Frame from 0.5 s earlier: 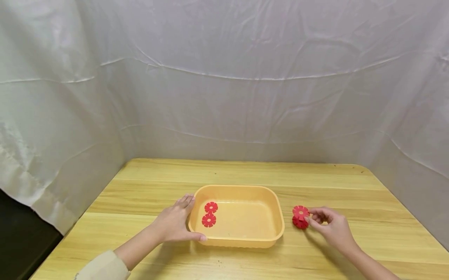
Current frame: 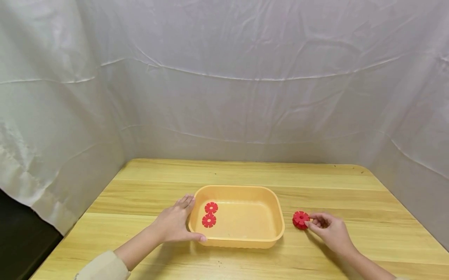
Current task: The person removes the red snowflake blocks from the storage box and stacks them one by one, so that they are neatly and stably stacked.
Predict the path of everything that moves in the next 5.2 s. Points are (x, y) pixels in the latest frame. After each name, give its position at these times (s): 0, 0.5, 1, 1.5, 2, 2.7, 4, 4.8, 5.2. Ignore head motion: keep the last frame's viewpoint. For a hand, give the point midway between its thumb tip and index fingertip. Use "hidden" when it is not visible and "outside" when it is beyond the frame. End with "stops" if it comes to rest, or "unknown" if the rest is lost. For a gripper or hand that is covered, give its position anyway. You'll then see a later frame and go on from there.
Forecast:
right hand: (309, 221) (308, 224) (307, 224) (307, 224) (308, 223) (309, 205) (275, 190) (259, 193) (251, 193)

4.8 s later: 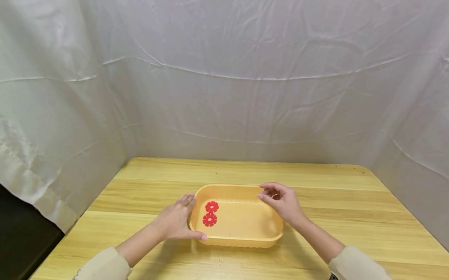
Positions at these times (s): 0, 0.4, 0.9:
right hand: (260, 192) (252, 193) (240, 196)

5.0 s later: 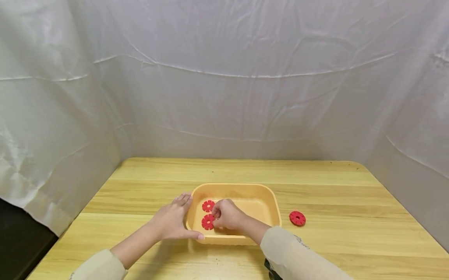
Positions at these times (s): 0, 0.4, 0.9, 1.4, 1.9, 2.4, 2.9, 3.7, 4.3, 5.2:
red snowflake block: (208, 222) (209, 222) (214, 218) (217, 211) (221, 208) (229, 206) (236, 203) (251, 199) (263, 199) (283, 200)
right hand: (215, 222) (217, 222) (219, 217) (223, 212) (227, 210) (234, 207) (242, 204) (257, 201) (270, 201) (291, 203)

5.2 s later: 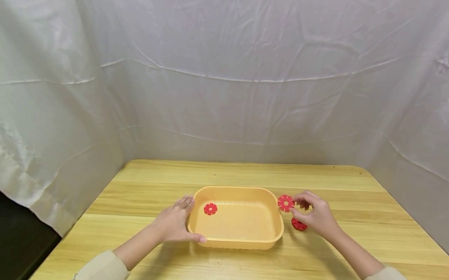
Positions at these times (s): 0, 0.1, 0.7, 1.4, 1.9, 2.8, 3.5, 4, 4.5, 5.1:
red snowflake block: (286, 203) (287, 204) (296, 208) (299, 218) stops
right hand: (294, 206) (295, 207) (303, 212) (306, 221) (306, 223) (306, 223) (307, 222) (306, 212) (303, 201) (293, 193)

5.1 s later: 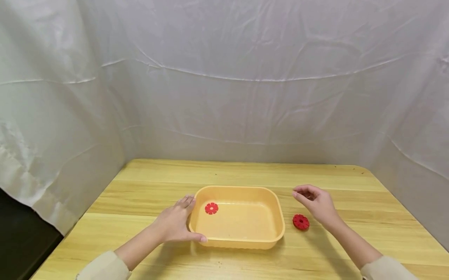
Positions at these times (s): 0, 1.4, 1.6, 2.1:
right hand: (294, 193) (257, 190) (253, 189) (244, 188)

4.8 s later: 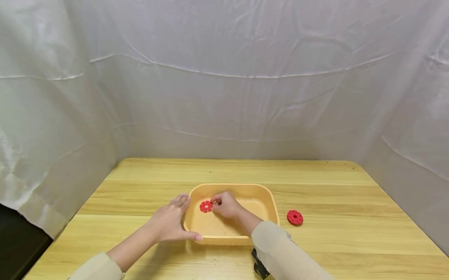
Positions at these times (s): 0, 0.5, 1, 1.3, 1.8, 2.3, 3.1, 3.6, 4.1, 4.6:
red snowflake block: (206, 207) (206, 208) (207, 209) (207, 210) (209, 207) (210, 200) (214, 193) (216, 194) (224, 193) (230, 193)
right hand: (213, 207) (212, 209) (212, 211) (213, 211) (213, 208) (213, 202) (219, 195) (222, 195) (229, 195) (236, 195)

